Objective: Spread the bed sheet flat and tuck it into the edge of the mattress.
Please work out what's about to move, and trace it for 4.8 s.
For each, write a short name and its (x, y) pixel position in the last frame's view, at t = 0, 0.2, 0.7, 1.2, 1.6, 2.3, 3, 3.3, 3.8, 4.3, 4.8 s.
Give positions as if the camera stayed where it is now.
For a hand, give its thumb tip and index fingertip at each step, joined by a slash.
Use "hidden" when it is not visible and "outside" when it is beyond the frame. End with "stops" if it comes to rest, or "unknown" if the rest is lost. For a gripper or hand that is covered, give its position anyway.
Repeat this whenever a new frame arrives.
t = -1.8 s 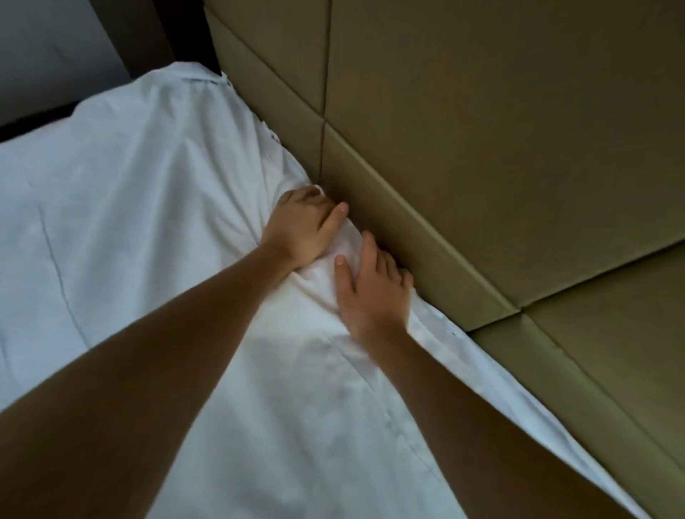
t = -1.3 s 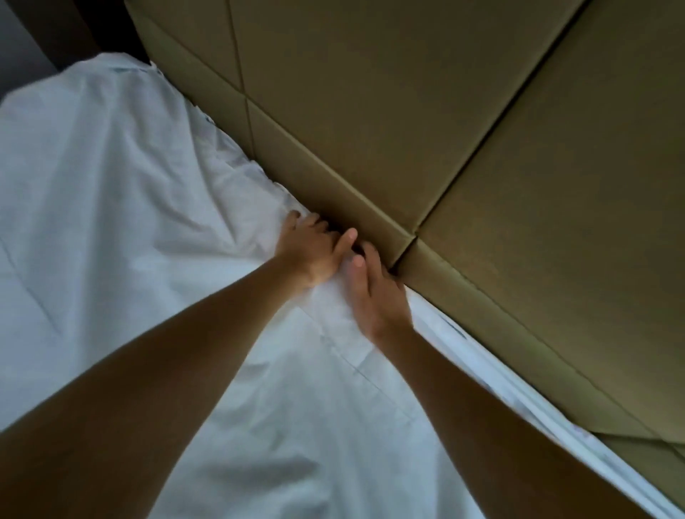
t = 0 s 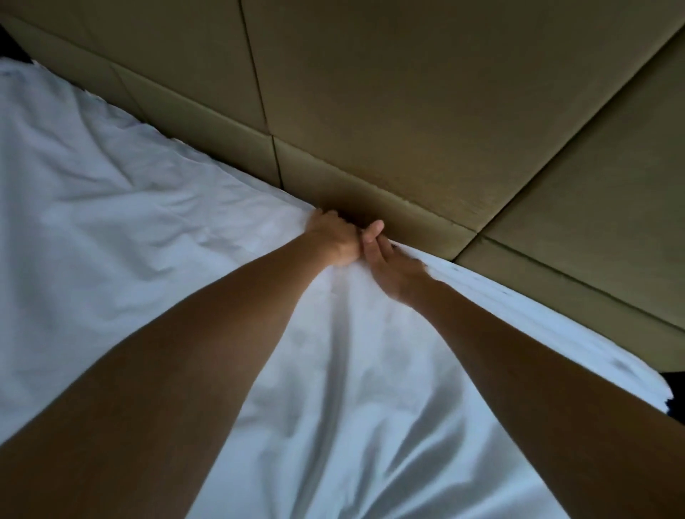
white bed sheet: (294, 342) (307, 341) (343, 375) (386, 391) (407, 440) (447, 459) (391, 364) (335, 469) outside outside outside
left hand: (379, 227)/(357, 231) (389, 249)/(378, 243) (453, 255)/(418, 280) (487, 301)/(470, 285) (575, 359)/(546, 323) (608, 360)/(572, 327) (603, 387)/(603, 349) (500, 418)/(487, 368) outside outside outside
right hand: (371, 238)/(375, 225) (412, 264)/(411, 258) (434, 287)/(435, 266) (504, 308)/(499, 285) (585, 379)/(579, 340) (648, 407)/(627, 350) (628, 389)/(624, 353) (580, 462)/(562, 405) outside outside outside

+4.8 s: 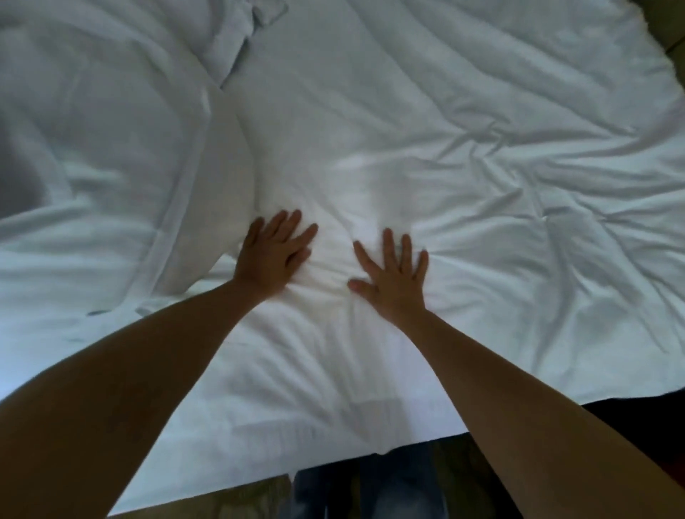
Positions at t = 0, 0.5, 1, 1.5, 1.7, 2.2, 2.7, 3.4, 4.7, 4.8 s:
white bed sheet: (342, 219) (324, 229) (333, 232) (330, 242) (322, 246) (331, 243) (381, 240) (434, 197) (445, 92) (445, 78)
left hand: (305, 252)/(306, 235) (293, 254)/(295, 255) (291, 285)/(282, 286) (295, 346)/(284, 324) (309, 353)/(291, 341) (341, 338)/(326, 331) (405, 306)/(398, 293) (519, 281)/(511, 258) (472, 68)/(483, 44) (467, 52)/(477, 29)
right hand: (348, 278)/(358, 240) (355, 266)/(345, 262) (324, 323)/(330, 269) (317, 362)/(316, 314) (325, 353)/(311, 324) (354, 323)/(355, 298) (451, 293)/(444, 281) (534, 247)/(527, 231) (503, 83)/(504, 60) (495, 66)/(495, 42)

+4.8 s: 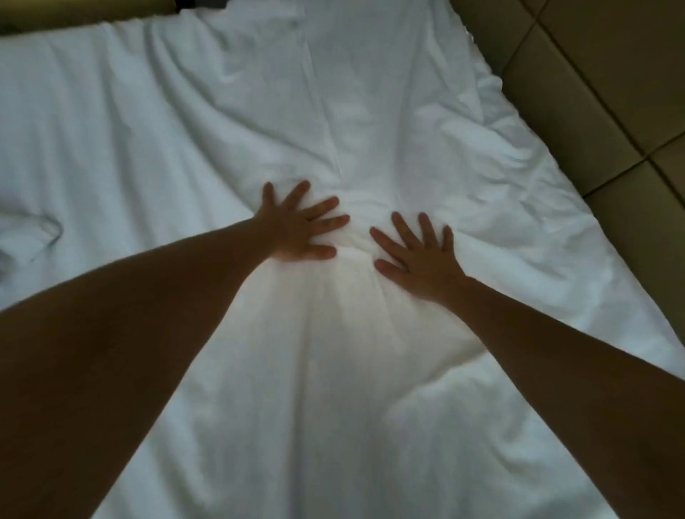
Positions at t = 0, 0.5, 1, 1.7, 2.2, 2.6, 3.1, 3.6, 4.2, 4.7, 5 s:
white bed sheet: (316, 278) (310, 177) (325, 159) (357, 141) (367, 136) (372, 135) (378, 124) (388, 133) (396, 124) (389, 132) (371, 128)
left hand: (336, 247)/(348, 209) (312, 102)/(299, 75) (315, 53)/(315, 67) (342, 49)/(340, 54) (344, 59)/(339, 63) (343, 58)/(338, 60) (343, 60)/(337, 60) (344, 57)/(336, 57) (344, 57)/(333, 61) stops
right hand: (378, 259)/(374, 223) (358, 109)/(367, 86) (380, 93)/(379, 89) (429, 64)/(426, 65) (441, 75)/(453, 73) (478, 60)/(479, 72) (490, 101)/(494, 107) (522, 104)/(517, 113) (548, 79)/(544, 86) (500, 103)/(511, 118) (440, 61)/(443, 50)

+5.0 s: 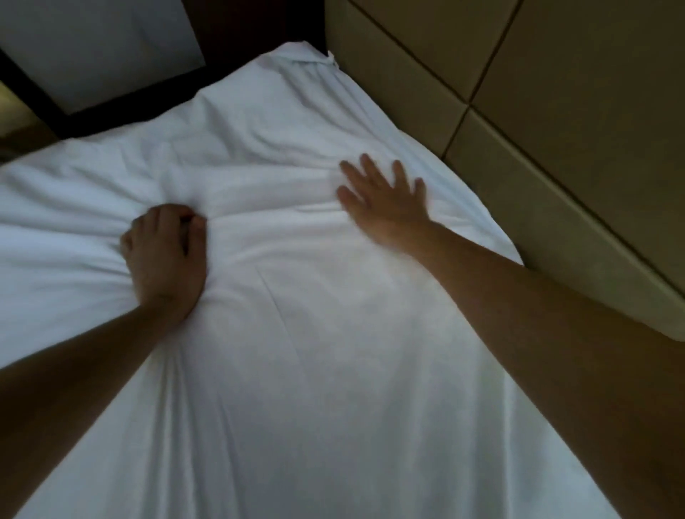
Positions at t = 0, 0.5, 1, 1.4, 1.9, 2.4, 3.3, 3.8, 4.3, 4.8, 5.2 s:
white bed sheet: (268, 300) (254, 284) (255, 280) (239, 256) (226, 265) (228, 255) (244, 272) (239, 266) (240, 267) (247, 270) (250, 268)
left hand: (193, 219)/(186, 219) (198, 222)/(191, 223) (199, 219)/(194, 196) (200, 213)/(183, 188) (199, 214)/(198, 198) (199, 215)/(196, 196) (201, 223)/(193, 196) (200, 221)/(192, 195) (201, 223)/(191, 195) (201, 222)/(192, 196) (207, 223)/(193, 194)
right hand: (344, 182)/(347, 157) (349, 138)/(352, 133) (313, 101)/(333, 89) (333, 87)/(343, 97) (245, 105)/(242, 93) (299, 77)/(318, 77) (366, 120)/(367, 119) (382, 80)/(386, 82) (324, 100)/(335, 89) (359, 137)/(356, 117) (325, 192)/(314, 170)

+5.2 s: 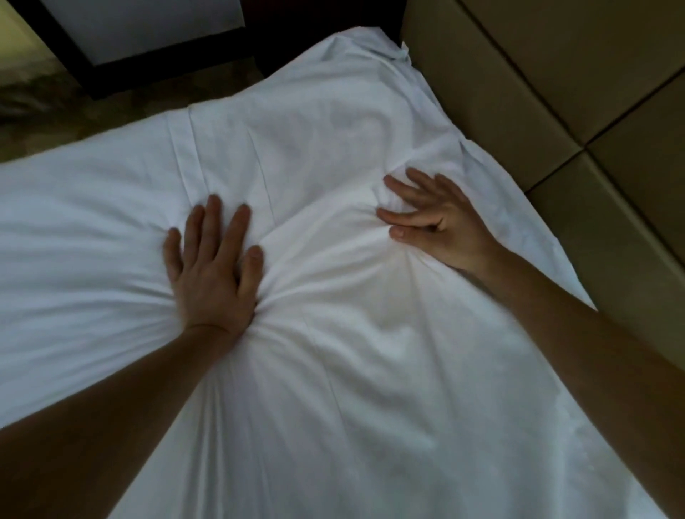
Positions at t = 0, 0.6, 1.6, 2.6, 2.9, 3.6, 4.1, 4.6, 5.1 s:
white bed sheet: (294, 300) (313, 325) (330, 343) (349, 483) (351, 465) outside (397, 464) outside outside
left hand: (252, 244)/(237, 204) (261, 246)/(244, 197) (362, 276)/(355, 222) (536, 439)/(518, 371) (663, 515)/(637, 444) outside/(657, 487) outside/(677, 425) outside outside
right hand: (390, 226)/(377, 194) (408, 221)/(396, 209) (488, 227)/(487, 199) outside/(583, 434) (629, 446)/(602, 391) outside outside outside outside

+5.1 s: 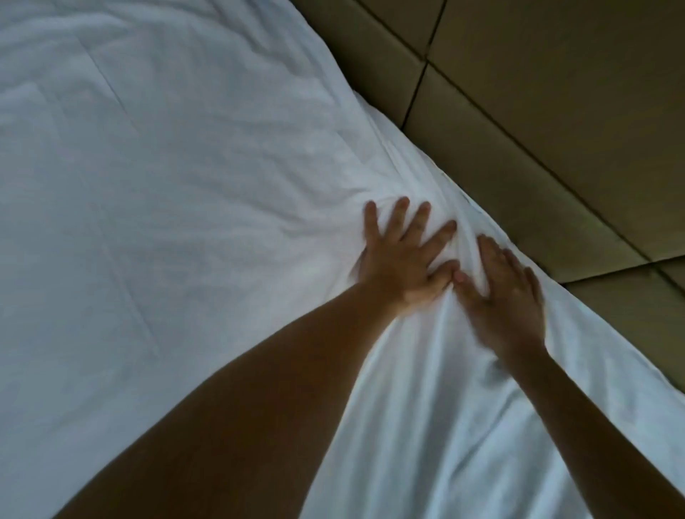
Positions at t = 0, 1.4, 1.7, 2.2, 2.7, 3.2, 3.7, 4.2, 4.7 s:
white bed sheet: (246, 262) (341, 402) (351, 407) (328, 402) (385, 410) (441, 399) (437, 383) (448, 361) (436, 394)
left hand: (458, 261)/(454, 217) (446, 344)/(445, 291) (458, 339)/(449, 286) (582, 434)/(562, 363) (627, 455)/(616, 384) (660, 438)/(644, 363) (653, 431)/(642, 361) (657, 402)/(636, 365) (576, 273)/(517, 261)
right hand: (463, 269)/(480, 235) (523, 328)/(522, 294) (557, 336)/(547, 301) (612, 389)/(619, 354) (677, 411)/(662, 384) outside/(670, 425) outside outside (607, 385)/(577, 343)

